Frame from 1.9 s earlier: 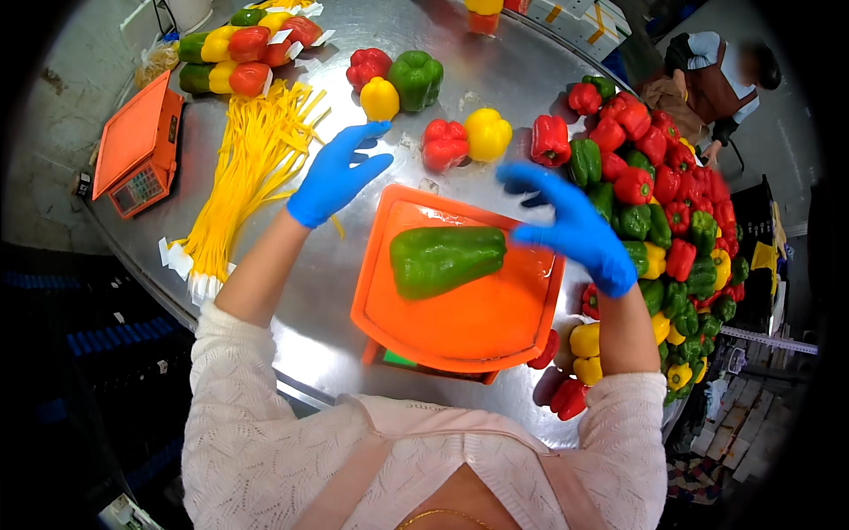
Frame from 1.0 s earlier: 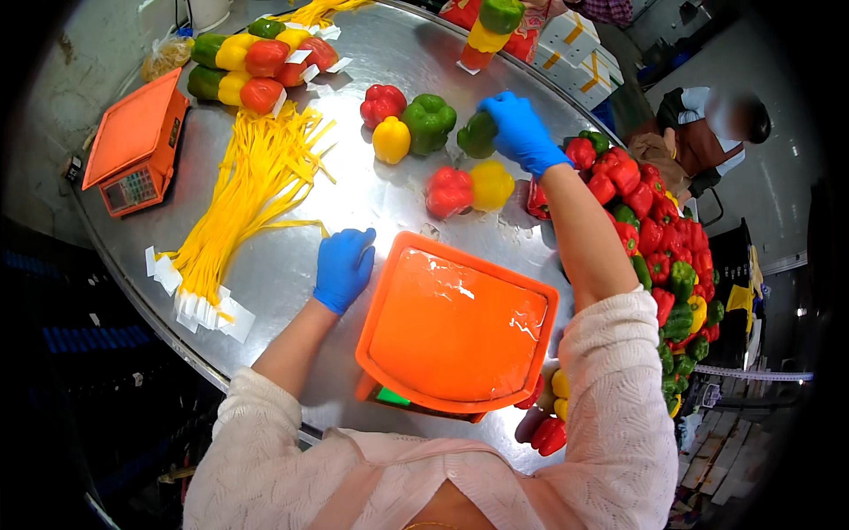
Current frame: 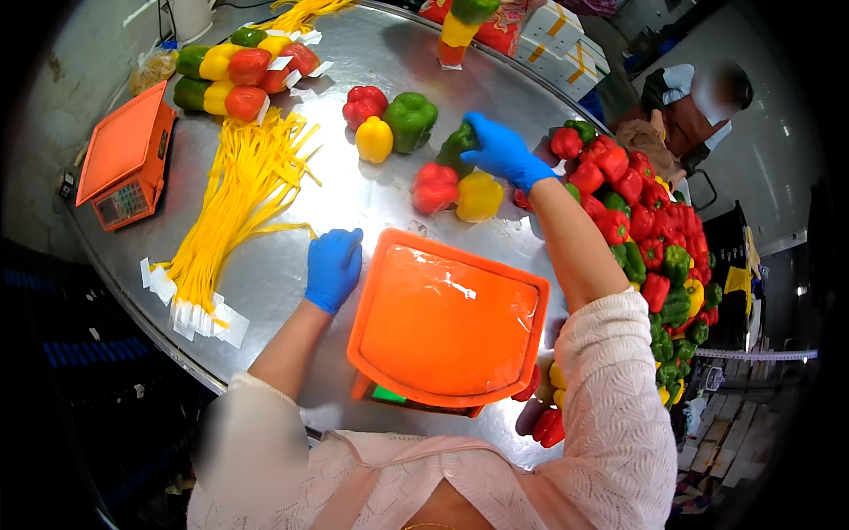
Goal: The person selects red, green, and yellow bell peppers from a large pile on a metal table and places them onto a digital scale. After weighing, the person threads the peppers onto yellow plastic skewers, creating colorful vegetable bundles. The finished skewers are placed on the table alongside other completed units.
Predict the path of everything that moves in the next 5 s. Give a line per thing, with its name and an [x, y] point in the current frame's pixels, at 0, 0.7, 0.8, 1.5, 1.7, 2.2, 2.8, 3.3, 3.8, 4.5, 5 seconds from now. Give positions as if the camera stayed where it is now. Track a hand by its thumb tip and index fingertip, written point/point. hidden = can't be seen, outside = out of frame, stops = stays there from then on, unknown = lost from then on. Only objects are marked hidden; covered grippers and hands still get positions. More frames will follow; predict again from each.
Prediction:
blocky green bell pepper: hidden [599, 288] [599, 288] [599, 288] [599, 288] [599, 288] [599, 288] [627, 296] [539, 386] [436, 331] [436, 331]
yellow bell pepper: [558, 397] [558, 397] [558, 397] [558, 397] [558, 397] [558, 397] [558, 397] [558, 397] [558, 397] [567, 389] [588, 397]
left hand: [358, 248]/[360, 235] [342, 226]/[353, 227] [341, 221]/[354, 224] [407, 311]/[417, 285] [518, 400]/[535, 374] [540, 399]/[556, 374] [539, 422]/[549, 409] [537, 413]/[546, 382] [541, 392]/[551, 344] [496, 392]/[513, 372] [528, 403]/[544, 358]
right hand: [464, 156]/[466, 119] [585, 349]/[603, 319] [597, 370]/[613, 344] [592, 394]/[604, 377] [577, 373]/[587, 355] [632, 347]/[639, 336] [589, 289]/[589, 264] [611, 325]/[633, 284] [567, 400]/[587, 364] [560, 394]/[586, 360] [616, 393]/[595, 377]

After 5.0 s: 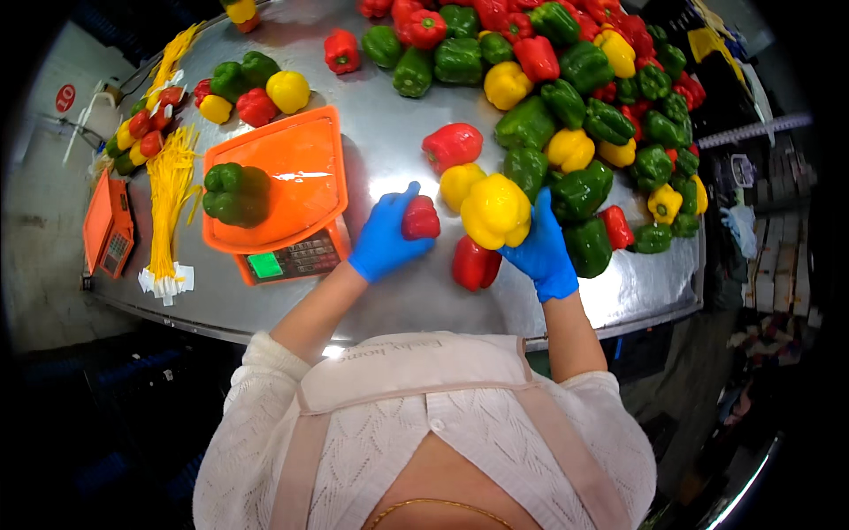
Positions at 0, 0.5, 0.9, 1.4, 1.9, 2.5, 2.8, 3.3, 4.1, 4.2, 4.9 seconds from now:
red bell pepper: [419, 219] [304, 206] [301, 186] stops
yellow bell pepper: [496, 211] [365, 173] [402, 219] [455, 229] [483, 222] stops
small red bell pepper: [617, 227] [617, 227] [617, 227] [617, 227] [612, 223] [637, 191] [638, 179] [617, 210] [617, 224] stops
left hand: [429, 244]/[415, 185] [331, 224]/[286, 180] [320, 208]/[289, 153] [421, 263]/[407, 203] [468, 244]/[462, 195] [420, 258]/[421, 235] [429, 261]/[428, 240] [421, 244]/[418, 215] [414, 247]/[416, 219] [415, 248]/[416, 220] [421, 246]/[421, 220]
right hand: [538, 193]/[501, 185] [385, 158]/[374, 144] [415, 204]/[407, 194] [468, 221]/[473, 202] [607, 227]/[626, 213] [658, 212]/[642, 183] [641, 187]/[659, 169] [618, 199]/[639, 191] [621, 152]/[636, 147] [616, 144]/[633, 130] [598, 128]/[607, 101]

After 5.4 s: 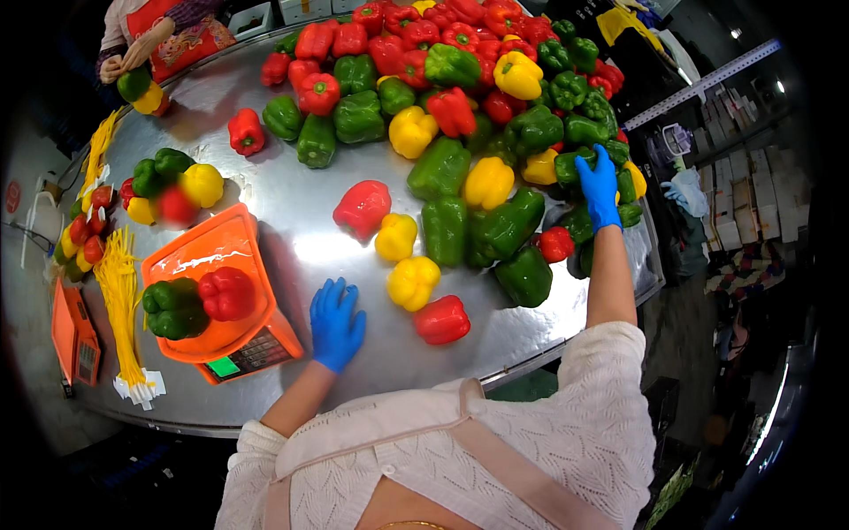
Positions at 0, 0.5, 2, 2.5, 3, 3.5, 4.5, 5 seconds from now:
large yellow bell pepper: [517, 74] [517, 74] [305, 235] [273, 352] [229, 339] [206, 242] [203, 254] [203, 254]
left hand: [360, 314]/[353, 291] [360, 315]/[353, 291] [367, 306]/[361, 285] [281, 331]/[295, 308] [238, 370]/[250, 359] [224, 385]/[214, 372] [150, 374]/[149, 375] [142, 415]/[141, 409]
right hand: [577, 158]/[595, 142] [485, 118]/[499, 91] [325, 245]/[304, 191] [308, 370]/[261, 297] [256, 352]/[227, 276] [226, 245]/[201, 205] [280, 333]/[265, 312] [231, 397]/[227, 388]

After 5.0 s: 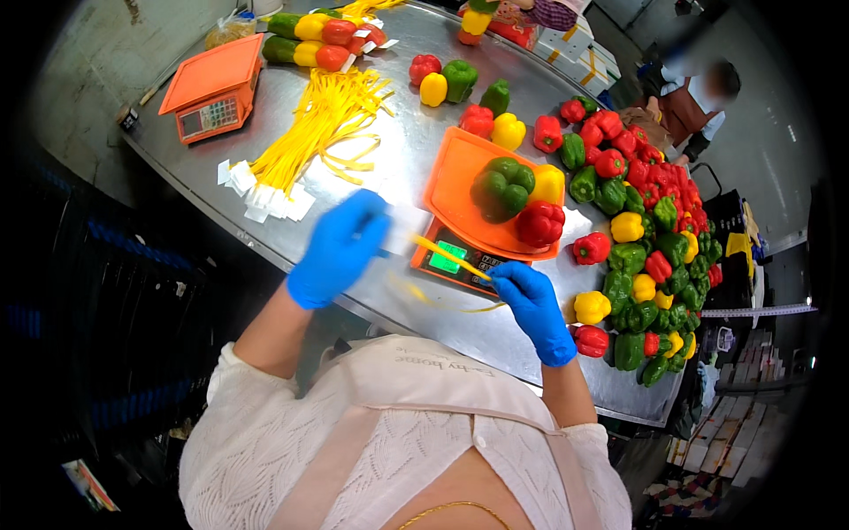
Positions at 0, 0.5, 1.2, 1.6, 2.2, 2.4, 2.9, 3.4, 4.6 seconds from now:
yellow mesh sleeve with white tag: [448, 257] [439, 284] [498, 295] [492, 278] [447, 307] [449, 309] [494, 291] [473, 283] [483, 273]
left hand: [380, 220]/[384, 215] [322, 231]/[318, 224] [487, 291]/[491, 290] [497, 279]/[502, 272] [492, 265]/[494, 266] [492, 260]/[495, 260] [491, 278]/[497, 265] [471, 245]/[479, 246] [472, 260]/[481, 257]
right hand: [495, 285]/[493, 276] [556, 316]/[556, 310] [516, 281]/[519, 262] [508, 275]/[512, 263] [501, 273]/[506, 263] [504, 271]/[507, 264] [538, 264]/[537, 258] [488, 291]/[484, 278] [502, 281]/[498, 269]

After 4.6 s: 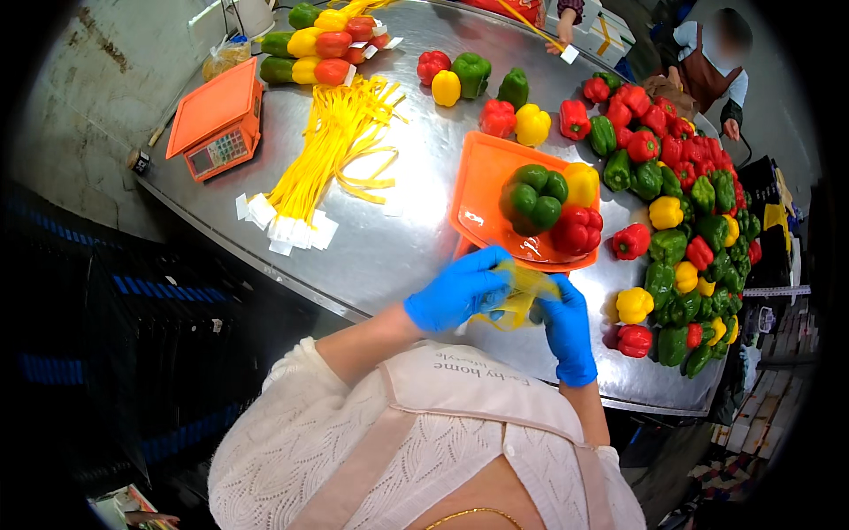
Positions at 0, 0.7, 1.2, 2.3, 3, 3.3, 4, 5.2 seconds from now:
yellow mesh sleeve with white tag: [519, 291] [534, 293] [522, 280] [521, 287] [524, 296] [542, 284] [574, 226] [563, 231]
left hand: [505, 283]/[514, 277] [516, 302]/[522, 292] [513, 270]/[523, 259] [509, 270]/[521, 264] [513, 284]/[517, 281] [532, 267]/[532, 263] [565, 215]/[561, 209] [545, 207]/[541, 217]
right hand: [539, 296]/[535, 283] [565, 284]/[556, 269] [539, 288]/[535, 275] [534, 300]/[527, 279] [555, 289]/[546, 272] [575, 277]/[566, 263] [595, 210]/[589, 205] [588, 205]/[581, 206]

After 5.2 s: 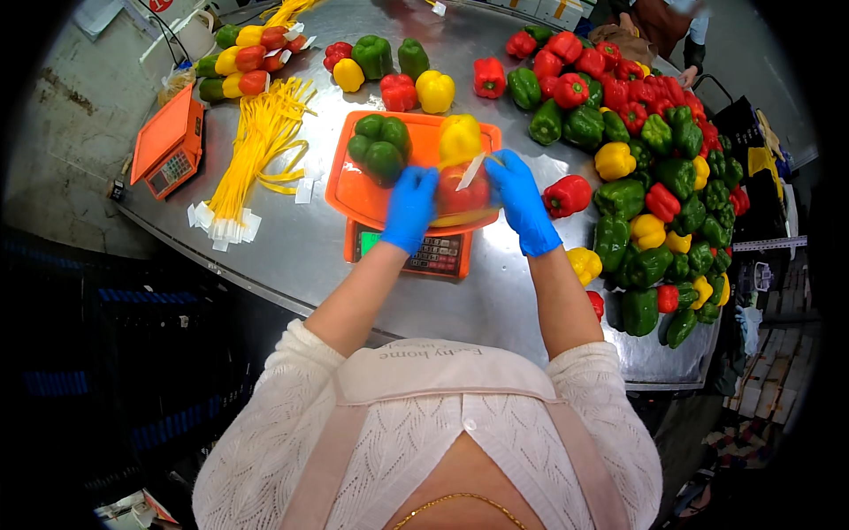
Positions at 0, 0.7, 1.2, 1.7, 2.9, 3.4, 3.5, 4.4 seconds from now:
blocky green bell pepper: [378, 146] [378, 146] [378, 146] [378, 146] [378, 146] [378, 146] [378, 146] [359, 162]
red bell pepper: [462, 189] [474, 106] [484, 114] [476, 121] [365, 69] [381, 77] [368, 80] [383, 84]
large yellow bell pepper: [459, 139] [459, 139] [459, 139] [459, 139] [364, 130] [380, 133] [380, 133] [389, 139]
yellow mesh sleeve with white tag: [462, 193] [474, 115] [484, 128] [476, 139] [380, 103] [393, 112] [388, 115] [391, 122]
left hand: [433, 171]/[433, 182] [451, 73]/[443, 87] [455, 94]/[457, 113] [443, 125]/[440, 134] [338, 86]/[362, 84] [350, 116]/[349, 126] [352, 125]/[352, 132] [353, 134]/[357, 146]
right hand: [487, 162]/[483, 164] [504, 91]/[492, 87] [512, 105]/[494, 102] [495, 119]/[480, 119] [407, 85]/[389, 90] [420, 110]/[415, 119] [417, 114]/[411, 121] [410, 130]/[402, 130]

